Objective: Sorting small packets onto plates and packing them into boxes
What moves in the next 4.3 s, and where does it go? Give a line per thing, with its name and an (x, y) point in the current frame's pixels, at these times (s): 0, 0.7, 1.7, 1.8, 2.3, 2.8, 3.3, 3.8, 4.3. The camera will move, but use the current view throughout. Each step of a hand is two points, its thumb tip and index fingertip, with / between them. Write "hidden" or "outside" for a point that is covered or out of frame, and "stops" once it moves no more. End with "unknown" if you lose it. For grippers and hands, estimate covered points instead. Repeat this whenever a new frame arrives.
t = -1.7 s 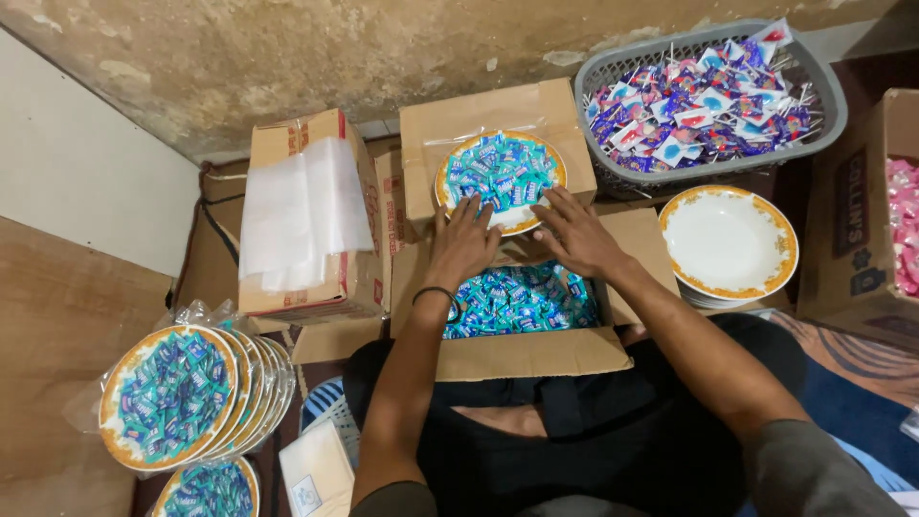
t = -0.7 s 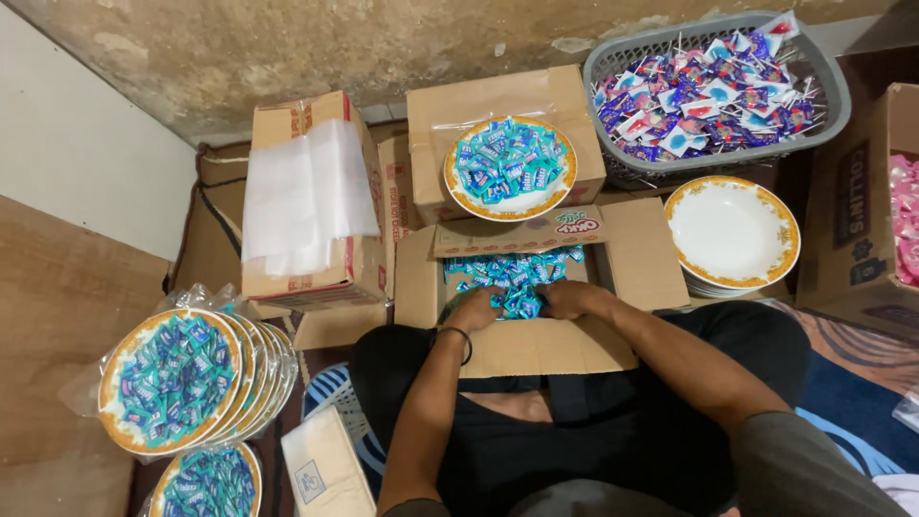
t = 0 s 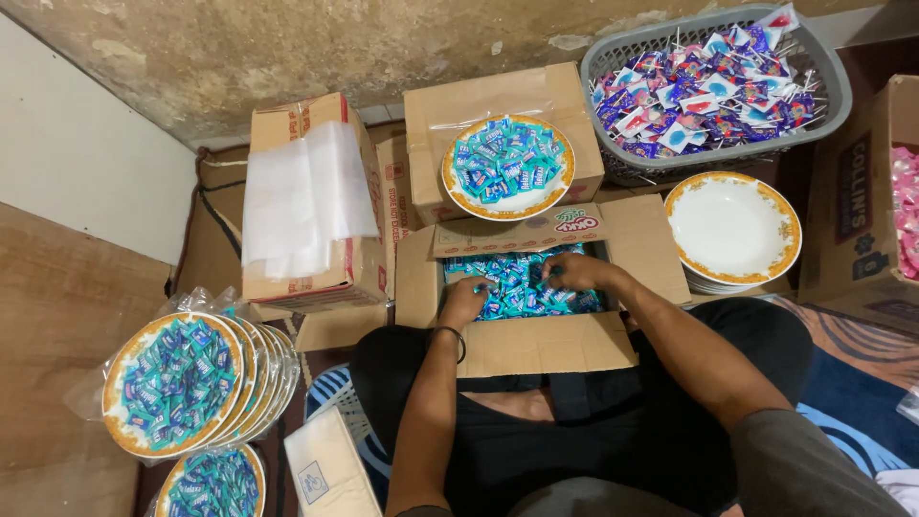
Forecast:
handful of teal candy packets: (553, 274) (548, 277) (548, 183) (544, 172) hidden hidden hidden hidden hidden
handful of teal candy packets: (480, 289) (476, 274) (473, 276) (473, 275) (478, 250) hidden hidden hidden hidden
left hand: (487, 292)/(495, 285) (485, 273)/(488, 265) (481, 267)/(489, 264) (479, 264)/(487, 261) (467, 238)/(482, 233) (516, 204)/(501, 181) (511, 294)/(482, 273) (489, 286)/(492, 278) (475, 276)/(478, 265)
right hand: (547, 285)/(545, 279) (546, 267)/(539, 268) (554, 181)/(539, 171) (549, 169)/(532, 148) (545, 201)/(531, 176) (540, 207)/(533, 185) (537, 305)/(556, 265) (548, 275)/(544, 272) (545, 263)/(544, 258)

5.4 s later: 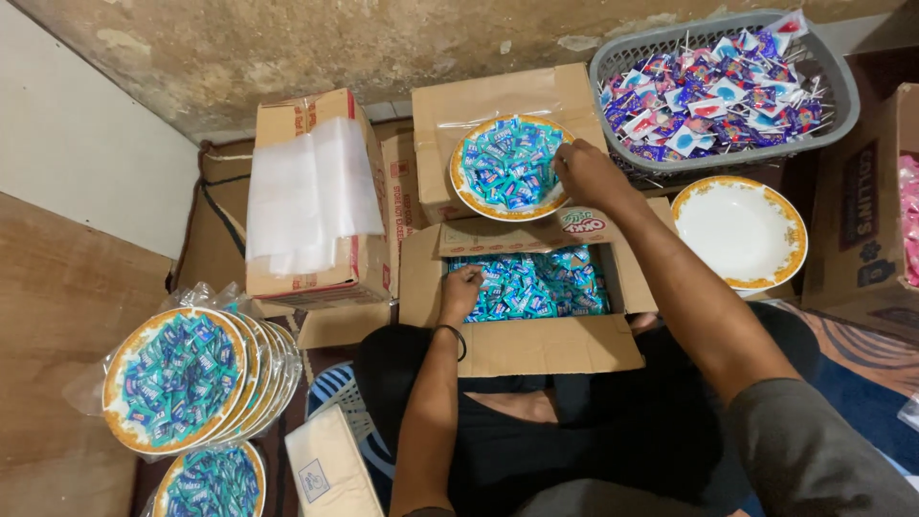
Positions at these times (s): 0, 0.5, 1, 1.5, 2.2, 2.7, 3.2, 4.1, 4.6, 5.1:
handful of teal candy packets: (472, 276) (495, 231) hidden hidden hidden hidden hidden hidden hidden hidden
handful of teal candy packets: hidden hidden hidden hidden (555, 272) (554, 264) (567, 213) hidden hidden hidden
left hand: (483, 276)/(488, 270) (492, 228)/(495, 223) (525, 215)/(513, 190) (518, 308)/(506, 282) (492, 284)/(484, 270) (496, 284)/(485, 272) (496, 286)/(485, 272) (492, 280)/(490, 273) (529, 210)/(511, 184) (513, 293)/(502, 276)
right hand: (553, 162)/(558, 163) (546, 207)/(541, 185) (547, 218)/(548, 201) (552, 303)/(548, 287) (544, 272)/(557, 277) (555, 254)/(546, 254) (564, 211)/(551, 224) (541, 202)/(530, 181) (554, 223)/(547, 198) (544, 283)/(550, 282)

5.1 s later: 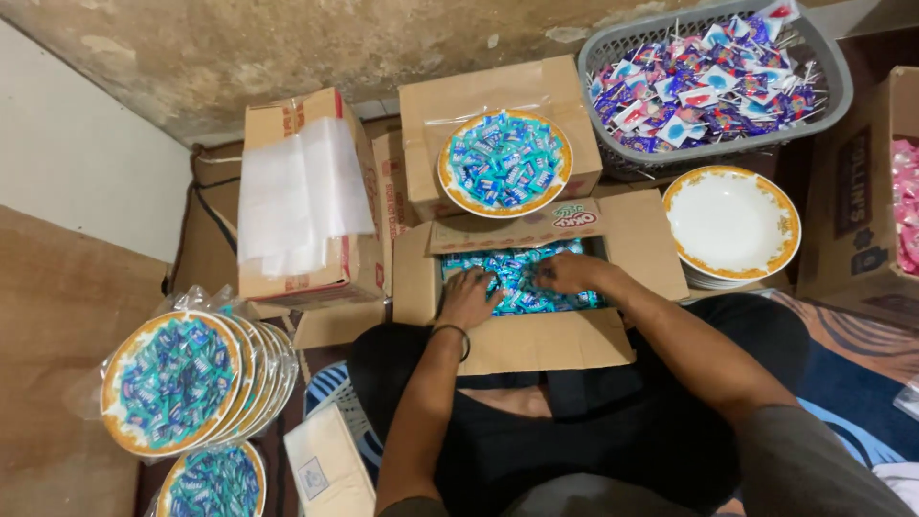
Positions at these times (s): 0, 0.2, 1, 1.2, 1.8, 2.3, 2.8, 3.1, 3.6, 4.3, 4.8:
handful of teal candy packets: hidden hidden (548, 277) (543, 278) (549, 161) hidden hidden hidden hidden hidden hidden
handful of teal candy packets: hidden hidden (470, 274) (467, 272) (472, 275) (469, 272) (471, 181) hidden hidden hidden hidden
left hand: (505, 292)/(494, 275) (512, 303)/(493, 281) (474, 276)/(479, 268) (468, 276)/(476, 268) (474, 278)/(476, 261) (468, 278)/(475, 262) (476, 196)/(487, 183) (494, 208)/(486, 183) (513, 297)/(503, 280) (497, 295)/(501, 293) (479, 280)/(483, 277)
right hand: (535, 281)/(542, 279) (539, 298)/(547, 272) (544, 281)/(545, 288) (545, 266)/(531, 265) (550, 164)/(539, 145) (521, 204)/(513, 181) (549, 213)/(541, 192) (541, 215)/(534, 192) (532, 297)/(537, 275) (540, 287)/(539, 280) (541, 265)/(547, 274)

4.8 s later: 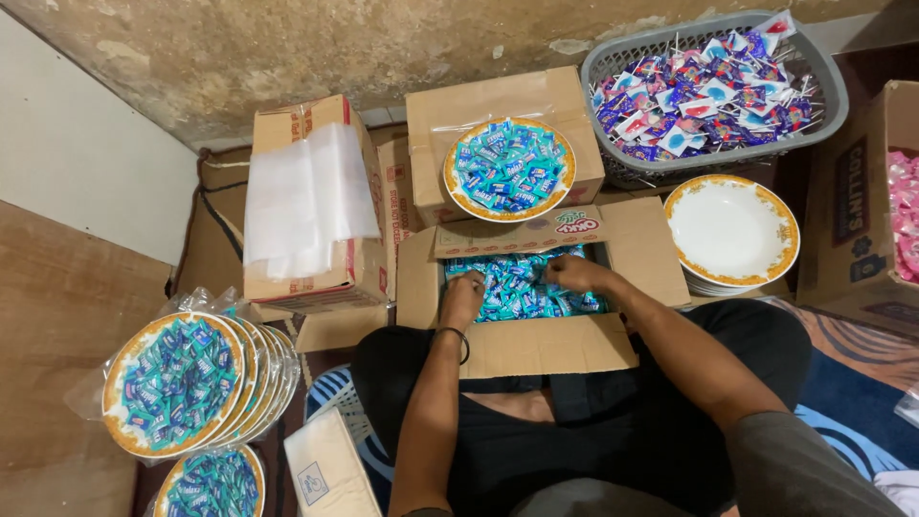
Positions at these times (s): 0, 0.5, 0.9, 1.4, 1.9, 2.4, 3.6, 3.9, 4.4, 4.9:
handful of teal candy packets: (547, 273) (548, 262) (546, 269) (540, 244) (527, 190) hidden hidden hidden hidden hidden
handful of teal candy packets: (478, 283) (471, 278) (470, 279) (473, 284) (472, 285) (475, 189) hidden hidden hidden hidden
left hand: (480, 286)/(484, 283) (477, 280)/(477, 275) (474, 284)/(475, 279) (481, 287)/(480, 275) (482, 291)/(486, 281) (480, 192)/(478, 178) (516, 301)/(490, 277) (503, 297)/(503, 283) (485, 280)/(489, 275) (485, 272)/(483, 266)
right hand: (542, 272)/(548, 281) (538, 260)/(556, 271) (548, 266)/(537, 260) (543, 239)/(525, 231) (524, 204)/(515, 187) (537, 211)/(533, 190) (533, 307)/(547, 272) (536, 297)/(534, 287) (538, 271)/(539, 271) (542, 258)/(527, 258)

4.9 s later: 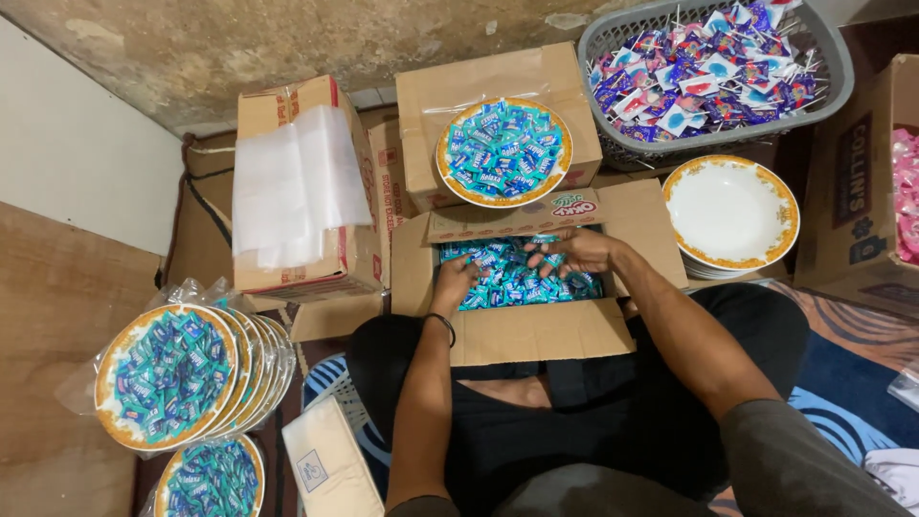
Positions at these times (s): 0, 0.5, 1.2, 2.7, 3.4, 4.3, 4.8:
handful of teal candy packets: (547, 256) (549, 243) (529, 174) hidden hidden hidden hidden
handful of teal candy packets: hidden hidden hidden hidden (545, 269) (534, 163) hidden
handful of teal candy packets: hidden hidden hidden hidden (477, 269) (475, 266) (470, 222)
left hand: (482, 262)/(480, 255) (485, 261)/(487, 257) (486, 267)/(482, 258) (501, 283)/(480, 260) (485, 262)/(487, 268) (480, 269)/(483, 250) (466, 225)/(472, 203)
right hand: (540, 248)/(525, 248) (554, 240)/(528, 236) (526, 184)/(515, 165) (528, 280)/(539, 264) (543, 279)/(549, 281) (541, 177)/(525, 160) (537, 194)/(526, 166)

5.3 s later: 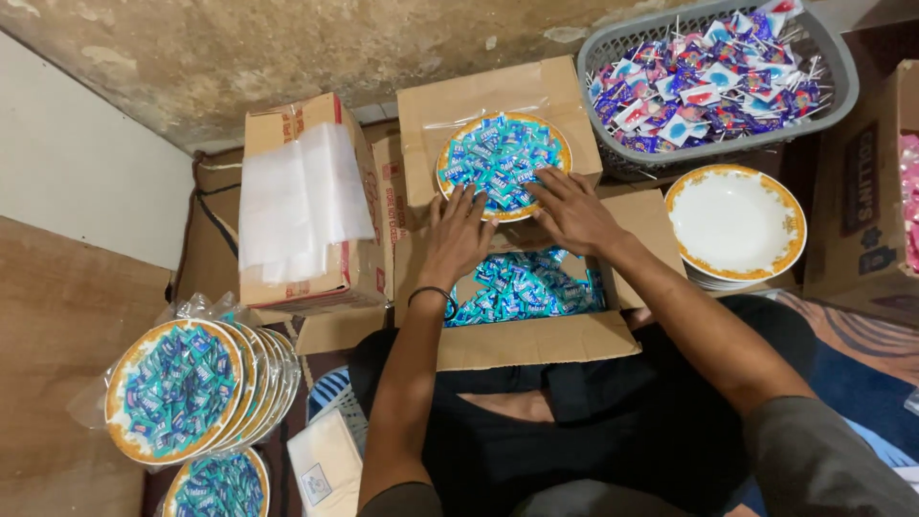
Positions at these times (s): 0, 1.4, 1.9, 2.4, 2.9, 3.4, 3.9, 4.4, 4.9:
handful of teal candy packets: hidden (548, 282) (545, 251) (548, 169) hidden hidden hidden hidden hidden
handful of teal candy packets: hidden (482, 284) (480, 278) (476, 278) (468, 279) (458, 177) hidden hidden hidden
left hand: (498, 221)/(486, 197) (499, 289)/(482, 290) (481, 263)/(486, 267) (476, 276)/(476, 275) (459, 259)/(465, 263) (474, 172)/(475, 159) (525, 219)/(507, 182) (517, 301)/(495, 270) (497, 293)/(505, 285)
right hand: (533, 213)/(524, 186) (544, 293)/(550, 295) (551, 249)/(534, 237) (546, 179)/(539, 160) (531, 204)/(525, 180) (535, 209)/(529, 182) (534, 212)/(530, 185) (543, 305)/(548, 276) (545, 290)/(544, 284)

